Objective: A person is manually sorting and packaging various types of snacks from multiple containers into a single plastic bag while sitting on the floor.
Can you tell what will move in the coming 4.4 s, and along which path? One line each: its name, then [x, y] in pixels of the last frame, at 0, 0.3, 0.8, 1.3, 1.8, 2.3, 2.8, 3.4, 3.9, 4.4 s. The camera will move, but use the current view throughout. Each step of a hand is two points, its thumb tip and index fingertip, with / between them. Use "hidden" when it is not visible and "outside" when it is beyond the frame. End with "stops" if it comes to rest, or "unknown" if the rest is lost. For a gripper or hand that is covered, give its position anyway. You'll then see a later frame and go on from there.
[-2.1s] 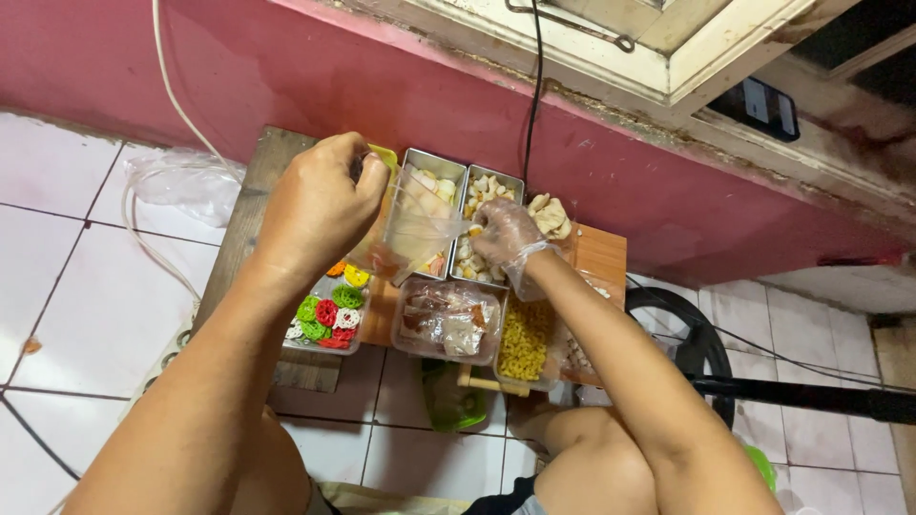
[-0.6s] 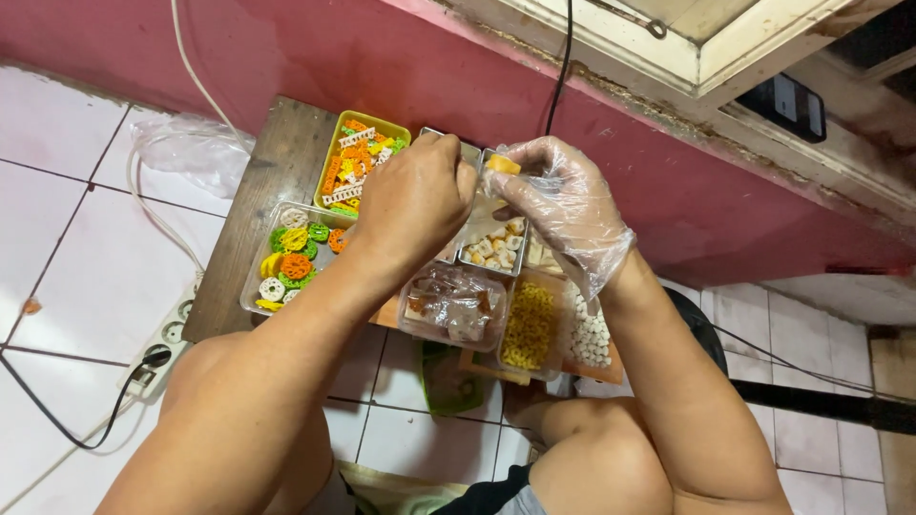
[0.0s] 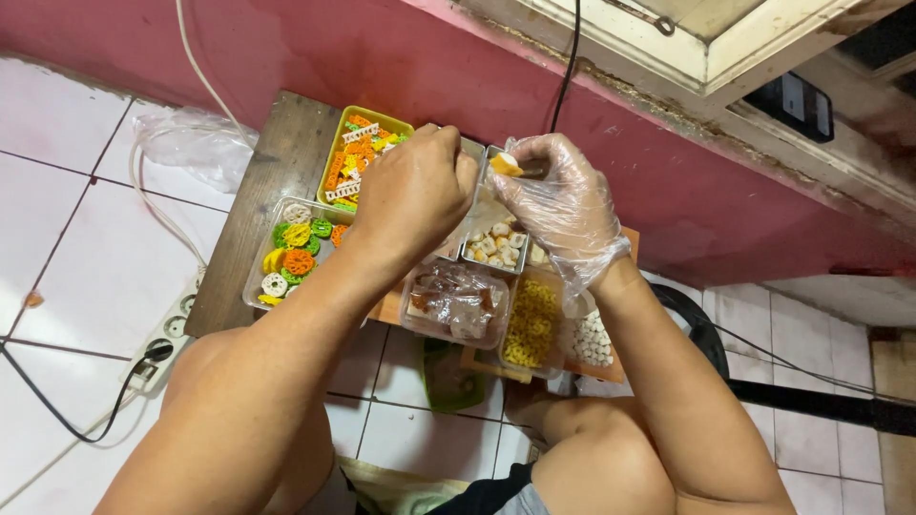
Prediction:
clear plastic snack bag: [469, 229] [467, 227] [446, 188] [424, 215] [400, 205] [402, 211] [407, 213] [410, 215] [408, 216] [405, 227]
left hand: [458, 158]/[450, 170] [454, 158]/[445, 164] [404, 106]/[399, 117] [383, 129]/[386, 146] [348, 128]/[347, 139] [359, 134]/[354, 146] [368, 139]/[366, 149] [372, 140]/[370, 145] [373, 142]/[368, 147] [377, 150]/[372, 151]
right hand: [490, 182]/[511, 156] [497, 173]/[504, 154] [561, 146]/[572, 125] [497, 268]/[493, 263] [483, 320]/[482, 283] [492, 288]/[488, 268] [508, 280]/[492, 278] [478, 305]/[481, 290] [475, 297]/[480, 292] [492, 284]/[496, 283]

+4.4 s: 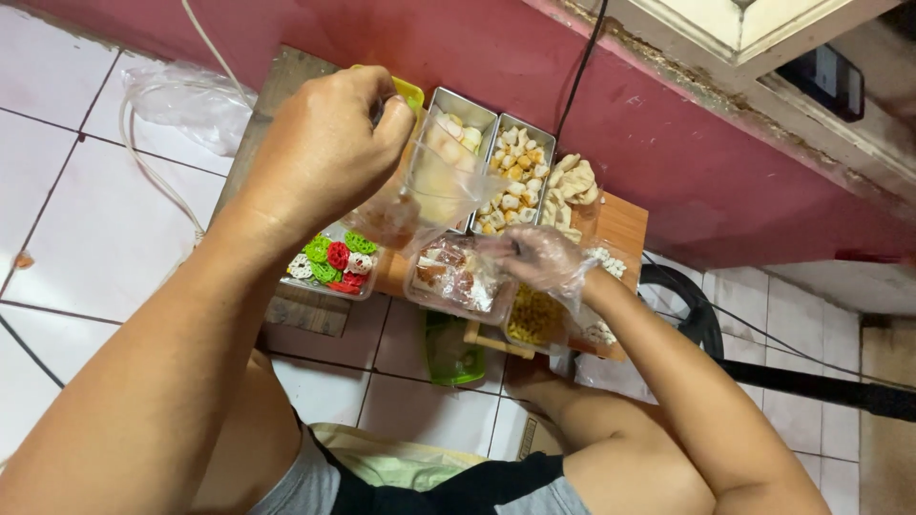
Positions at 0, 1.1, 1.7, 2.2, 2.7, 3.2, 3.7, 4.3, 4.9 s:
clear plastic snack bag: [419, 197] [476, 222] [474, 239] [470, 277] [481, 297] [474, 298] [433, 314] [390, 309] [389, 318]
small seasoning sachet: [492, 248] [504, 166] hidden hidden hidden hidden hidden hidden hidden
left hand: [393, 109]/[385, 111] [478, 144]/[462, 159] [480, 156]/[468, 170] [492, 187]/[486, 208] [516, 210]/[496, 222] [503, 216]/[481, 230] [461, 160]/[423, 191] [430, 166]/[398, 192] [418, 166]/[382, 185]
right hand: [500, 262]/[505, 260] [514, 190]/[527, 159] [494, 230]/[493, 196] [495, 273]/[504, 232] [517, 296]/[512, 277] [519, 278]/[499, 232] [476, 328]/[468, 321] [409, 314]/[413, 316] [397, 318]/[384, 292]

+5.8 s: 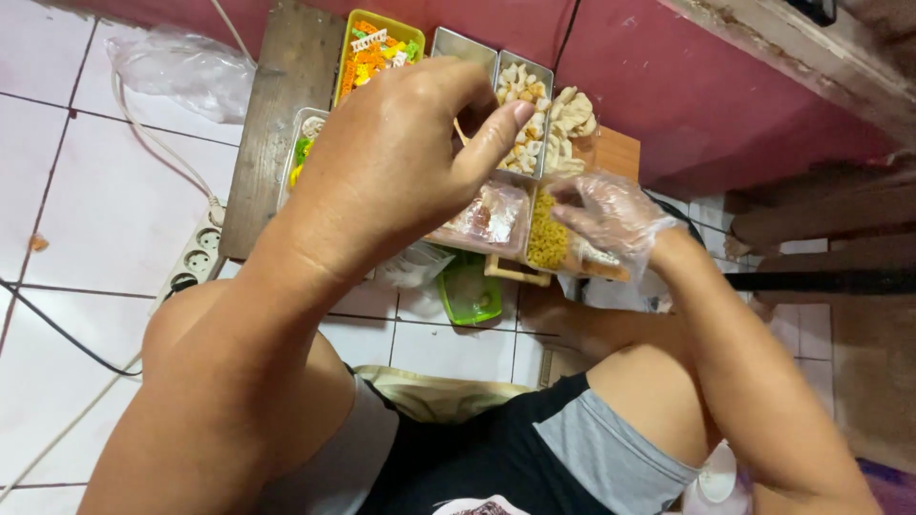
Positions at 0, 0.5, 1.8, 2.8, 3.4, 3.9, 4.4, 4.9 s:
small clear plastic pouch: hidden hidden hidden [535, 306] [506, 289] stops
left hand: [515, 111]/[473, 133] [415, 146]/[398, 155] [463, 330]/[461, 330] [523, 297]/[523, 298] [490, 280]/[484, 270] [521, 304]/[522, 267] [520, 300]/[521, 267] [511, 291]/[512, 277]
right hand: [562, 216]/[557, 194] [614, 224]/[613, 214] [622, 198]/[623, 189] [597, 237]/[582, 226] [529, 280]/[524, 279] [512, 290]/[511, 288] [515, 283]/[512, 278] [516, 290]/[521, 284]

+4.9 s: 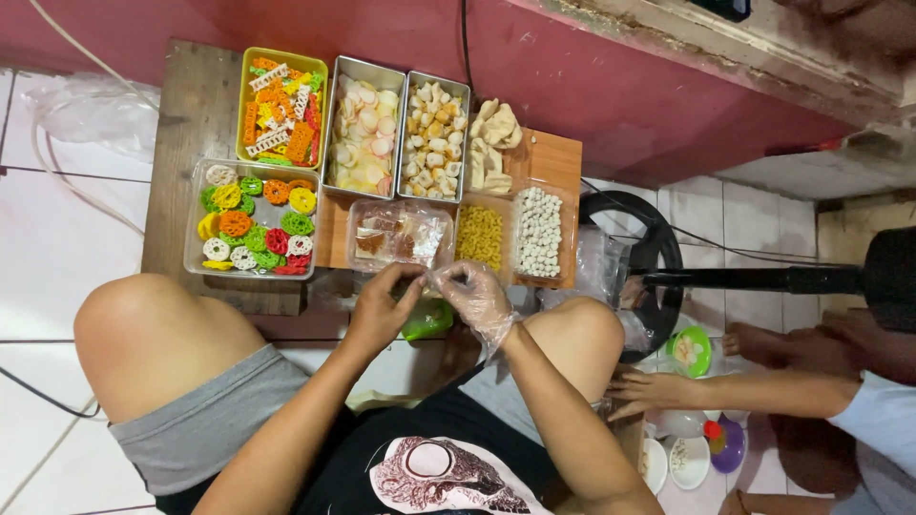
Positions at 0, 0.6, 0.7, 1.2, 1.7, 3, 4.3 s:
small clear plastic pouch: [428, 285] [424, 279] [423, 280] [423, 281] [425, 282] [424, 286] [452, 267]
left hand: [425, 285]/[426, 270] [413, 271]/[414, 267] [411, 269]/[413, 265] [413, 273]/[416, 271] [421, 277]/[421, 275] [430, 307]/[433, 267] [461, 263]/[452, 239]
right hand: [437, 283]/[442, 277] [437, 274]/[440, 265] [437, 279]/[442, 269] [438, 276]/[443, 274] [431, 279]/[439, 262] [426, 290]/[432, 295] [450, 263]/[454, 224]

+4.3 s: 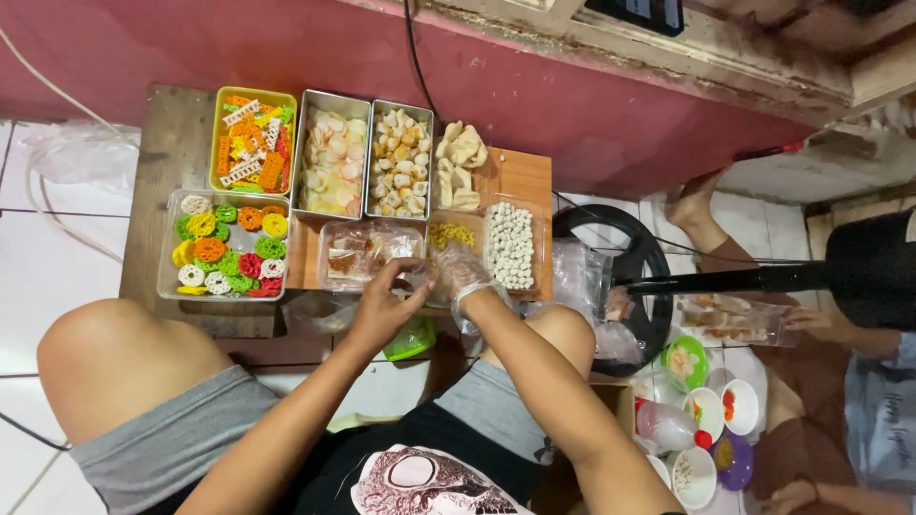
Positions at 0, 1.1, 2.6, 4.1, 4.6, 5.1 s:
small clear plastic pouch: [424, 289] [449, 279] [449, 276] [448, 276] [451, 274] [435, 278]
left hand: [432, 284]/[422, 263] [446, 288]/[441, 260] [448, 286]/[442, 257] [448, 286]/[442, 257] [447, 286]/[441, 258] [443, 271]/[428, 252]
right hand: [429, 286]/[432, 249] [463, 262]/[466, 248] [457, 268]/[461, 255] [457, 274]/[454, 256] [468, 272]/[460, 257] [441, 279]/[439, 270]

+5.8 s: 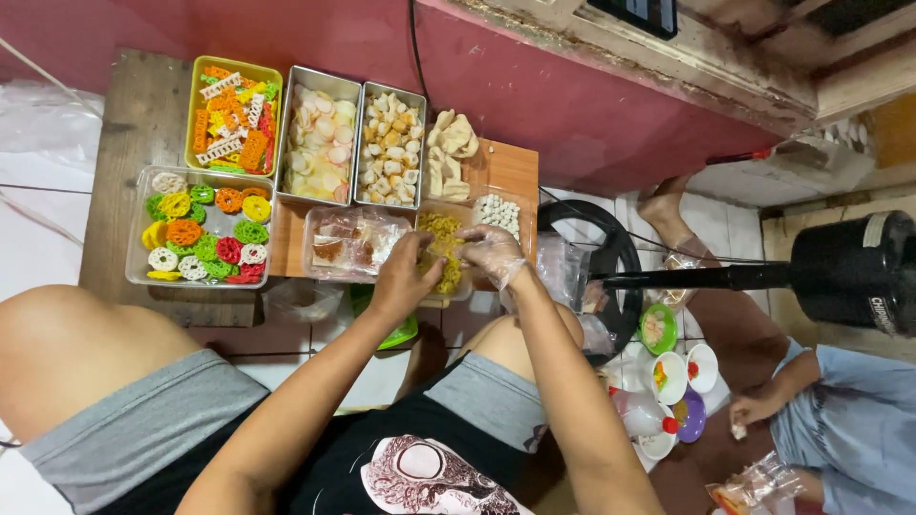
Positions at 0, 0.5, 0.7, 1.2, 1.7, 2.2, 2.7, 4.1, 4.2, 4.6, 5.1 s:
small clear plastic pouch: [442, 256] [448, 259] [447, 259] [450, 261] [452, 259] [450, 259] [449, 258] [442, 268] [439, 267] [430, 271] [390, 277]
left hand: [442, 263]/[429, 242] [445, 265]/[439, 242] [445, 264]/[440, 241] [447, 269]/[443, 246] [449, 268]/[445, 245] [449, 270]/[446, 244] [450, 266]/[445, 241] [433, 268]/[419, 233] [426, 268]/[414, 240] [417, 269]/[425, 258] [386, 266]/[392, 259]
right hand: [458, 252]/[461, 236] [457, 254]/[457, 234] [457, 254]/[457, 236] [459, 250]/[458, 237] [456, 242]/[456, 231] [461, 244]/[457, 234] [459, 245]/[455, 233] [476, 247]/[475, 244] [470, 250]/[470, 246] [443, 263]/[441, 255] [397, 286]/[394, 274]

